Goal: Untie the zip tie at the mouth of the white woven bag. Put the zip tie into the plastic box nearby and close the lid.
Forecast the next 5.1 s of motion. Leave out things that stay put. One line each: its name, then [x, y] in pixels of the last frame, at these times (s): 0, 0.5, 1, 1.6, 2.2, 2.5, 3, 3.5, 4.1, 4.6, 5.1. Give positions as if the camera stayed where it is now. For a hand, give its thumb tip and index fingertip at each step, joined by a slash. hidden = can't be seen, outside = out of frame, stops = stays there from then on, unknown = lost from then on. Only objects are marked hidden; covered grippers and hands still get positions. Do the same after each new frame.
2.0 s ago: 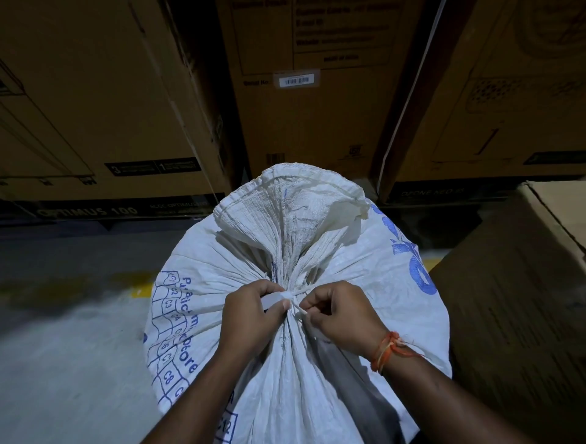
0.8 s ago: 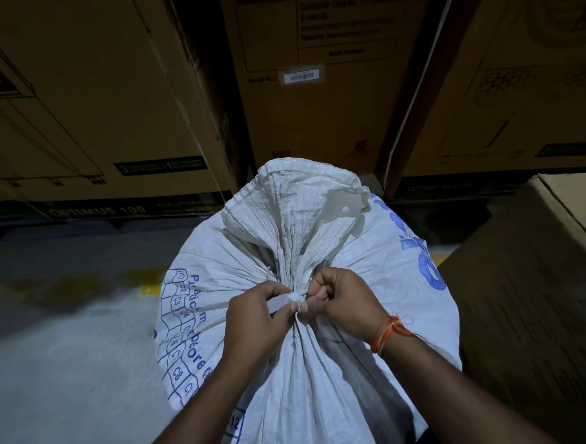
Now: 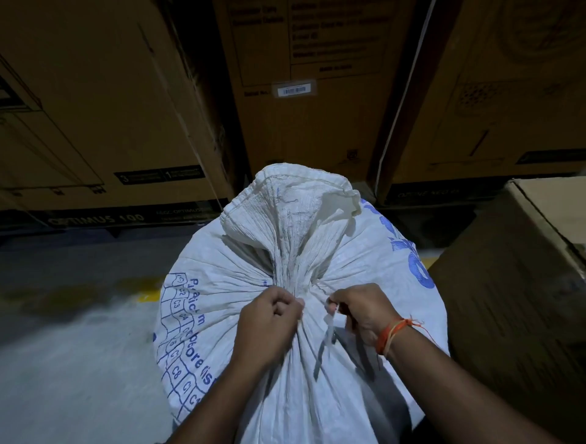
white zip tie: [320, 300] [324, 299] [392, 327] [480, 323] outside outside outside outside outside stops
white woven bag: [299, 307] [302, 312] [302, 329] [425, 244] stops
left hand: [300, 301]/[296, 310] [275, 295]/[285, 304] [294, 315]/[298, 304] [426, 370]/[424, 344] outside outside outside outside outside outside outside
right hand: [329, 306]/[330, 313] [346, 304]/[346, 316] [433, 337]/[434, 350] [550, 396]/[556, 411] outside outside outside outside outside outside outside

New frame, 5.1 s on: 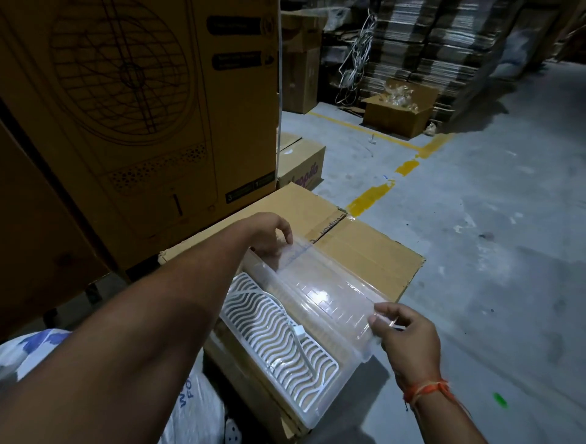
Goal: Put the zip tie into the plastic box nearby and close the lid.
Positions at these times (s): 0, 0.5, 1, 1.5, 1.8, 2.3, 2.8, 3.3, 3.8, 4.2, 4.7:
translucent plastic lid: [328, 293] [306, 249] [258, 328] [268, 320] [282, 324] [284, 321] [281, 323] [278, 319] [275, 321] [271, 321] [267, 325]
clear plastic box with white wavy insert: [279, 341] [279, 341] [279, 341] [267, 328] [277, 329] [280, 326] [277, 327] [274, 324] [273, 327] [270, 327] [270, 331]
left hand: [276, 254]/[288, 245] [248, 187]/[238, 191] [191, 258]/[204, 238] [221, 276]/[213, 248] [234, 274]/[223, 248] [242, 275]/[223, 246] [240, 275]/[217, 246] [216, 254]/[207, 252] [229, 266]/[211, 258] [224, 261]/[211, 245] [276, 396]/[344, 307]
right hand: [371, 317]/[375, 309] [390, 326]/[374, 335] [282, 414]/[311, 342] [276, 405]/[315, 337] [349, 355]/[365, 352] [361, 341]/[354, 347] [350, 351]/[352, 355] [358, 354]/[362, 340] [285, 406]/[355, 308] [276, 423]/[352, 310] [286, 429]/[370, 336]

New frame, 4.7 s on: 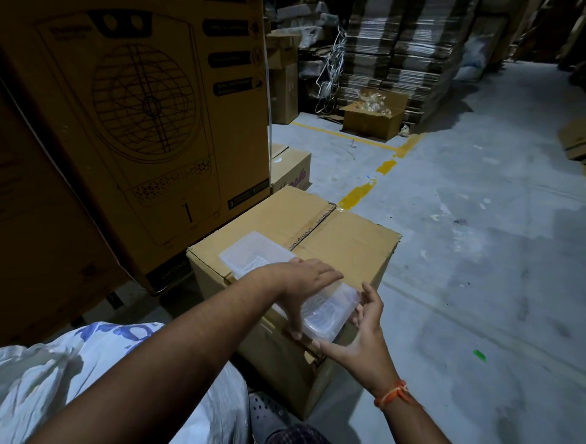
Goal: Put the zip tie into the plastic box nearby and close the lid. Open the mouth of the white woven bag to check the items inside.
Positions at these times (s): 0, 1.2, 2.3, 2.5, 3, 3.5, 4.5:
white woven bag: [92, 375] [92, 375] [92, 375] [92, 375] [92, 375] [92, 375] outside
translucent plastic lid: [288, 282] [290, 279] [289, 285] [288, 283] [288, 284] [289, 283] [251, 279]
clear plastic box with white wavy insert: [288, 293] [283, 299] [283, 294] [283, 293] [284, 291] [285, 290] [233, 339]
left hand: [299, 334]/[342, 269] [301, 323]/[340, 253] [231, 249]/[223, 250] [231, 249]/[226, 249] [238, 243]/[227, 249] [248, 234]/[249, 229] outside
right hand: [310, 346]/[361, 282] [319, 340]/[339, 290] [333, 303]/[357, 284] [310, 339]/[350, 274] [314, 335]/[339, 270] [342, 290]/[349, 276] outside

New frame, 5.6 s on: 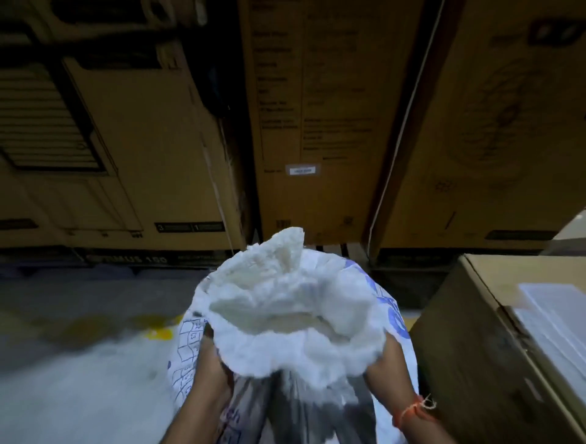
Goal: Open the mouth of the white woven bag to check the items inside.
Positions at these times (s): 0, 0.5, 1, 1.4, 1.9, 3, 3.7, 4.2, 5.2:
white woven bag: [293, 343] [297, 350] [297, 356] [296, 359] [297, 363] [300, 369] [297, 355] [296, 344] [303, 346]
left hand: [222, 322]/[235, 321] [272, 304]/[255, 268] [280, 322]/[296, 281] [287, 329]/[291, 300] [274, 346]/[291, 335] [189, 387]/[170, 391] [280, 319]/[272, 286] [252, 326]/[262, 286] [294, 309]/[295, 280]
right hand: [347, 345]/[340, 336] [338, 375]/[347, 363] [357, 390]/[357, 375] [348, 380]/[357, 354] [350, 303]/[351, 291] [415, 397]/[396, 373] [324, 319]/[322, 275] [326, 321]/[309, 296] [271, 363]/[317, 331]

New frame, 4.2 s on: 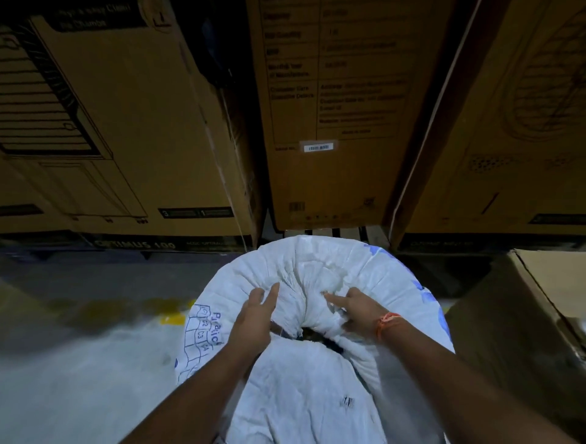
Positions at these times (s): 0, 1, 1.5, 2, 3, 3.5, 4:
white woven bag: [311, 343] [322, 358] [319, 358] [317, 359] [314, 355] [325, 341] [328, 346]
left hand: [264, 326]/[274, 282] [310, 314]/[311, 279] unknown
right hand: [346, 323]/[326, 293] [284, 383]/[337, 343] unknown

